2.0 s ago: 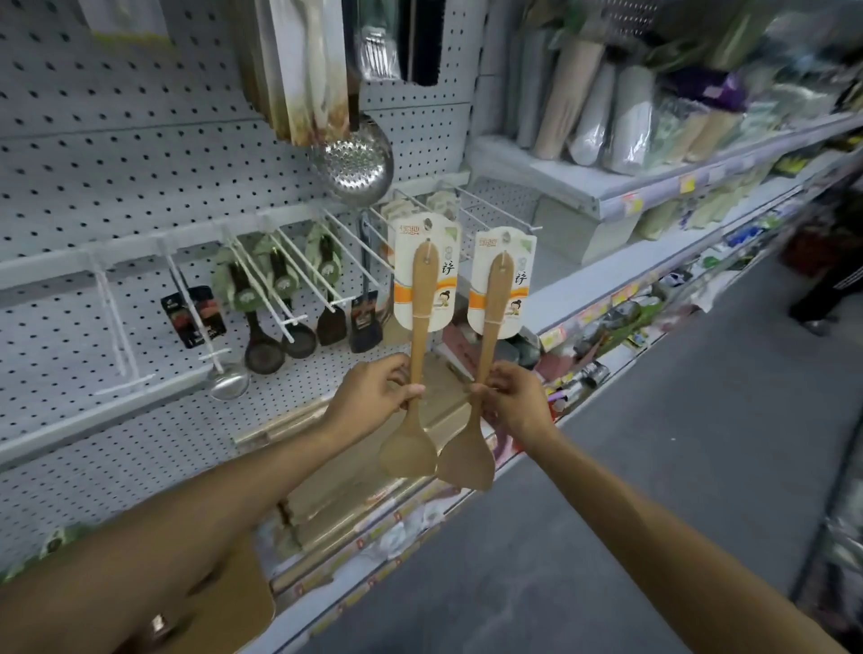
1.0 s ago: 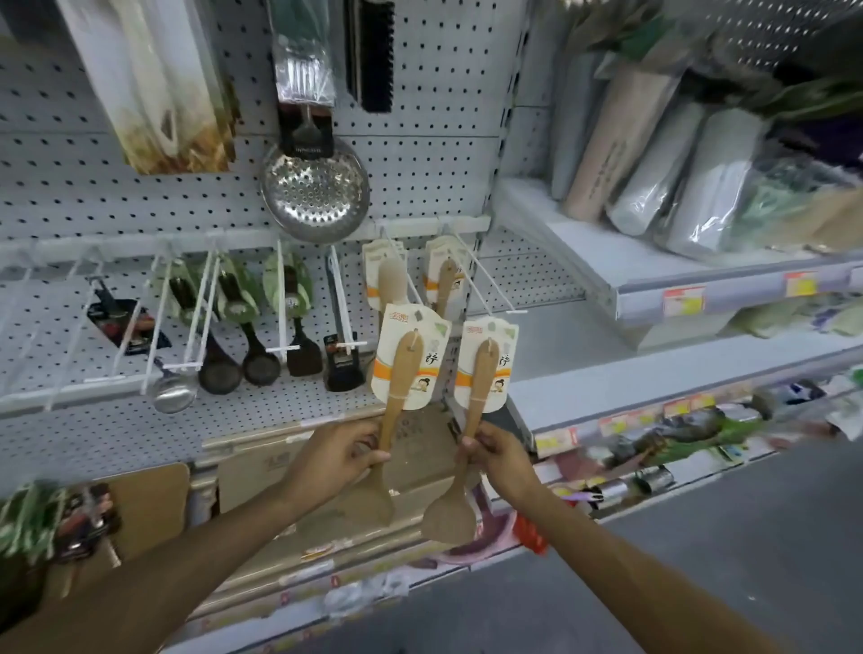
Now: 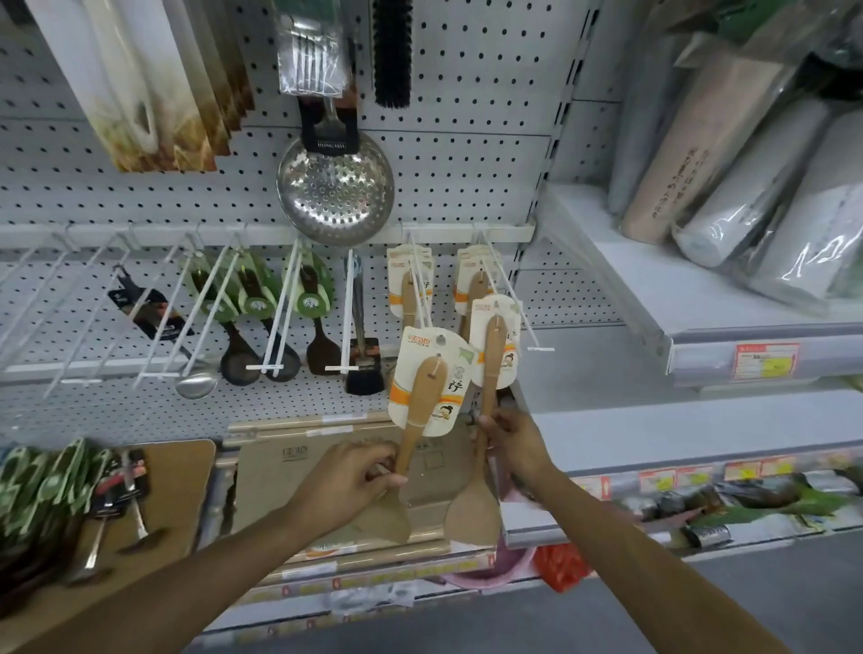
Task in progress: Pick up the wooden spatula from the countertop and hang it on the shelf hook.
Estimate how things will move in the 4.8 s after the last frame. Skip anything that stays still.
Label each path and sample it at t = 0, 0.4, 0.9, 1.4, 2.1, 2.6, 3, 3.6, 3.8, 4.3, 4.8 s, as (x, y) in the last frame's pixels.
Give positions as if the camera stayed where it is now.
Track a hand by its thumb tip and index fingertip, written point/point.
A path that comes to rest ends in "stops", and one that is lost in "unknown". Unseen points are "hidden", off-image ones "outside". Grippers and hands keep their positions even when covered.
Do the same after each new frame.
wooden spatula with card label: (487, 411) (480, 369) (470, 334) (470, 334) (470, 334) (470, 334) (470, 334) (470, 334) (470, 334) (470, 334) hidden
wooden spatula with card label: (409, 445) (404, 451) (405, 470) (413, 473) (415, 432) (415, 398) (408, 382) (415, 338) (415, 338) (415, 338) hidden
left hand: (406, 479)/(403, 476) (405, 480)/(399, 478) (406, 499)/(398, 497) (414, 505)/(415, 500) (417, 465)/(415, 470) (419, 419)/(416, 423) (407, 410)/(408, 398) (236, 438)/(243, 400) (127, 489)/(127, 428) outside outside
right hand: (475, 418)/(475, 428) (477, 380)/(477, 385) (465, 418)/(458, 407) (422, 459)/(417, 455) (419, 403)/(415, 409) (424, 366)/(419, 369) (421, 371)/(414, 363) (300, 419)/(285, 391) (211, 451)/(185, 415) outside outside

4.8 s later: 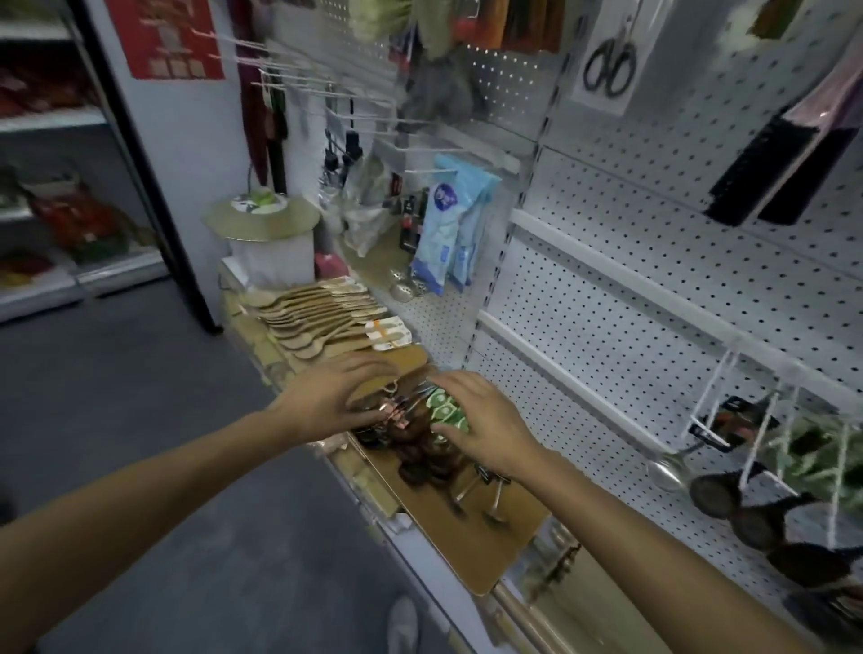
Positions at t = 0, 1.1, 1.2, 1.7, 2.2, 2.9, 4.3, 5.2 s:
wooden spatula with card label: hidden (351, 345) (351, 345) (351, 345) (352, 343) (373, 344) (611, 642) outside
wooden spatula with card label: hidden hidden hidden (336, 325) (353, 342) (369, 339) (573, 515) outside
left hand: (390, 413)/(397, 371) (293, 290)/(302, 275) (289, 292)/(300, 279) (319, 334)/(333, 327) (349, 340)/(347, 343) (361, 343)/(362, 345) (538, 533)/(549, 525) outside
right hand: (431, 421)/(430, 374) (320, 301)/(327, 278) (315, 305)/(325, 285) (336, 341)/(346, 345) (350, 347)/(349, 346) (368, 348)/(369, 352) (596, 639)/(607, 646) outside

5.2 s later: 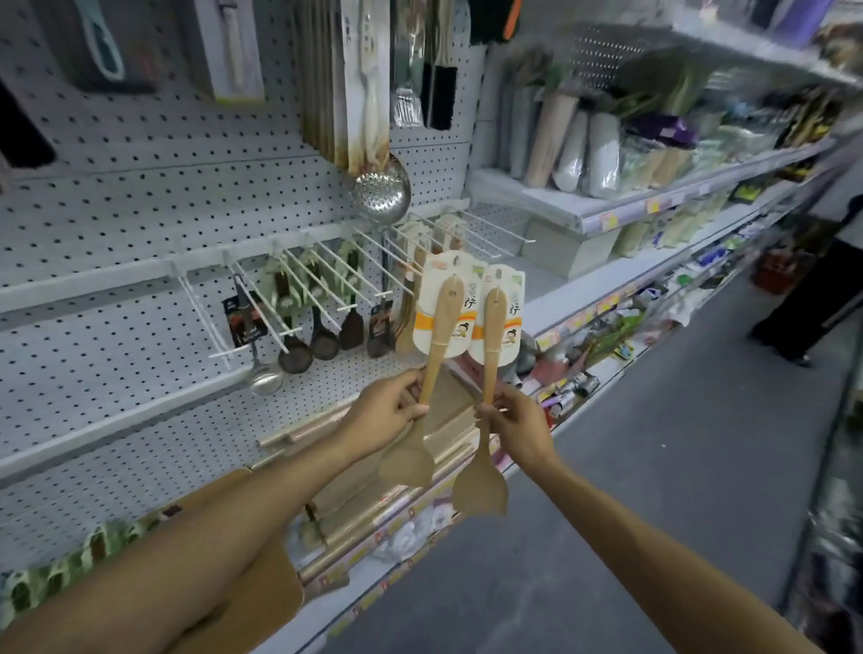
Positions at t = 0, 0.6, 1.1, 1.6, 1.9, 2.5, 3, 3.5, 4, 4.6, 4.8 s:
wooden spatula with card label: (488, 394) (481, 378) (490, 355) (485, 363) (474, 357) (444, 321) (421, 302) stops
wooden spatula with card label: (429, 384) (441, 361) (461, 355) (470, 355) (466, 360) (451, 364) (457, 376) (467, 374) (459, 375) (448, 370) (439, 359)
left hand: (427, 409)/(434, 397) (454, 371)/(457, 362) (485, 354)/(484, 350) (500, 348)/(501, 345) (498, 348)/(497, 347) (488, 341)/(480, 347) (489, 356)/(487, 356) (499, 358)/(499, 354) (493, 361)/(494, 361) (476, 360)/(478, 360) (467, 351)/(470, 352)
right hand: (483, 409)/(483, 408) (491, 357)/(488, 366) (516, 330)/(515, 331) (517, 326)/(518, 327) (506, 316)/(505, 320) (482, 286)/(479, 290) (490, 339)/(475, 324) (494, 328)/(485, 327) (487, 325)/(478, 324) (473, 316)/(466, 313) (462, 308)/(458, 304)

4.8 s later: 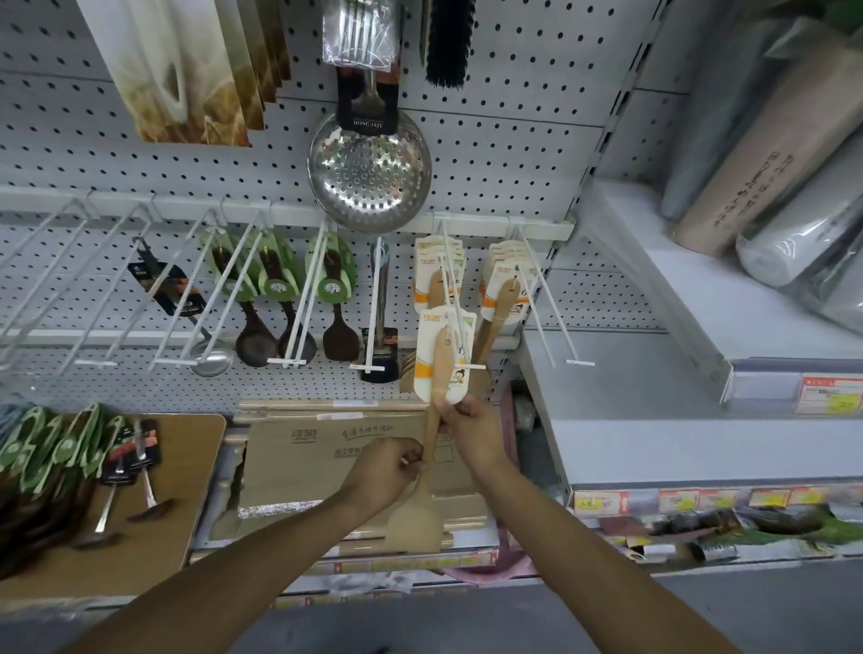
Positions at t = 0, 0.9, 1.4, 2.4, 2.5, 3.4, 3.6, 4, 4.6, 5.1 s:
wooden spatula with card label: (431, 432) (441, 382) (434, 341) stops
left hand: (422, 466)/(425, 469) (437, 410)/(441, 402) (339, 413)/(338, 377) outside outside outside outside outside outside outside
right hand: (438, 402)/(431, 394) (441, 346)/(441, 353) (382, 407)/(377, 379) outside outside outside outside outside outside outside

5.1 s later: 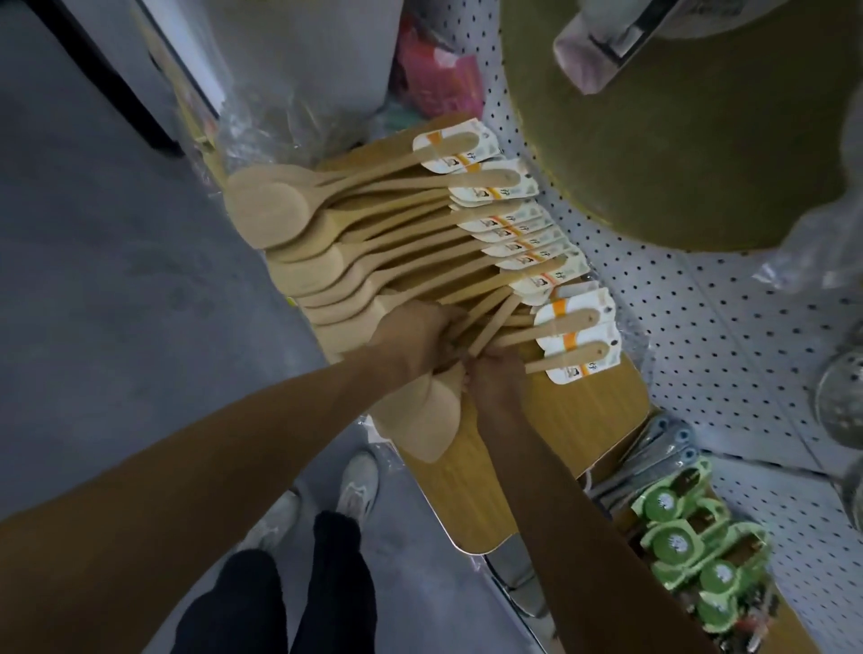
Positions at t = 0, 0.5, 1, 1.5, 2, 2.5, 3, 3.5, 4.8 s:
wooden spatula with card label: (476, 348) (518, 416) (563, 646) outside hidden hidden hidden hidden outside
wooden spatula with card label: (452, 333) (519, 377) (500, 595) outside hidden hidden hidden hidden outside
left hand: (459, 343)/(465, 314) (470, 394)/(516, 369) (488, 624)/(511, 569) outside unknown
right hand: (463, 353)/(464, 348) (508, 427)/(509, 429) (532, 636)/outside outside unknown

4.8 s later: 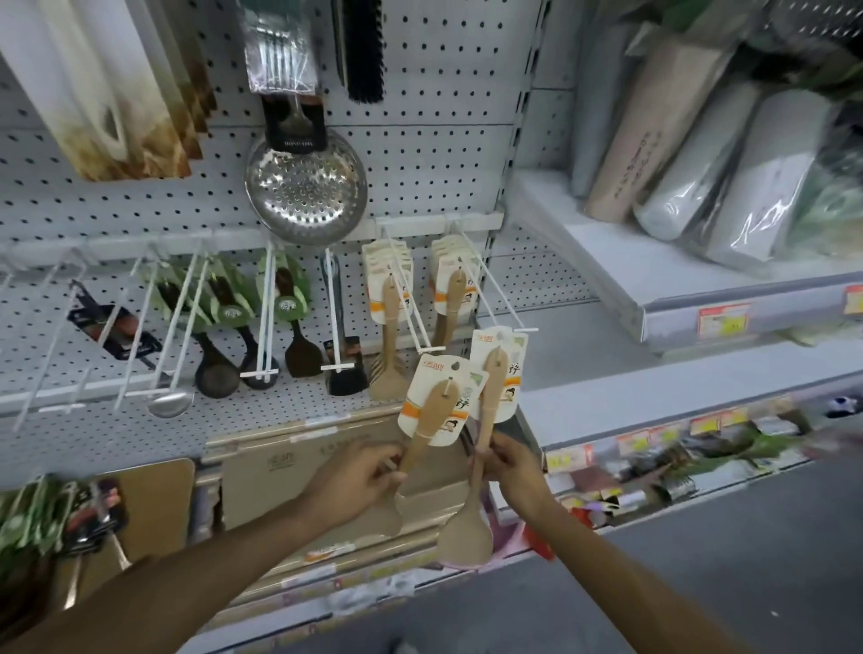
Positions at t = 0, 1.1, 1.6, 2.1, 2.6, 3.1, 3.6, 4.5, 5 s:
wooden spatula with card label: (481, 448) (458, 356) (451, 336) (451, 336) (451, 336) (451, 336) (451, 336) (451, 336) hidden
wooden spatula with card label: (409, 461) (390, 454) (404, 465) (412, 467) (411, 446) (404, 405) (385, 352) (385, 352) hidden
left hand: (406, 478)/(405, 472) (389, 478)/(389, 472) (404, 486)/(407, 483) (416, 485)/(420, 482) (419, 479)/(423, 472) (410, 431)/(407, 435) (372, 421)/(366, 396) outside outside
right hand: (480, 450)/(472, 451) (472, 397)/(471, 373) (420, 456)/(415, 435) (419, 439)/(411, 430) (413, 409)/(405, 401) (404, 356)/(401, 359) (405, 376)/(401, 374) outside outside

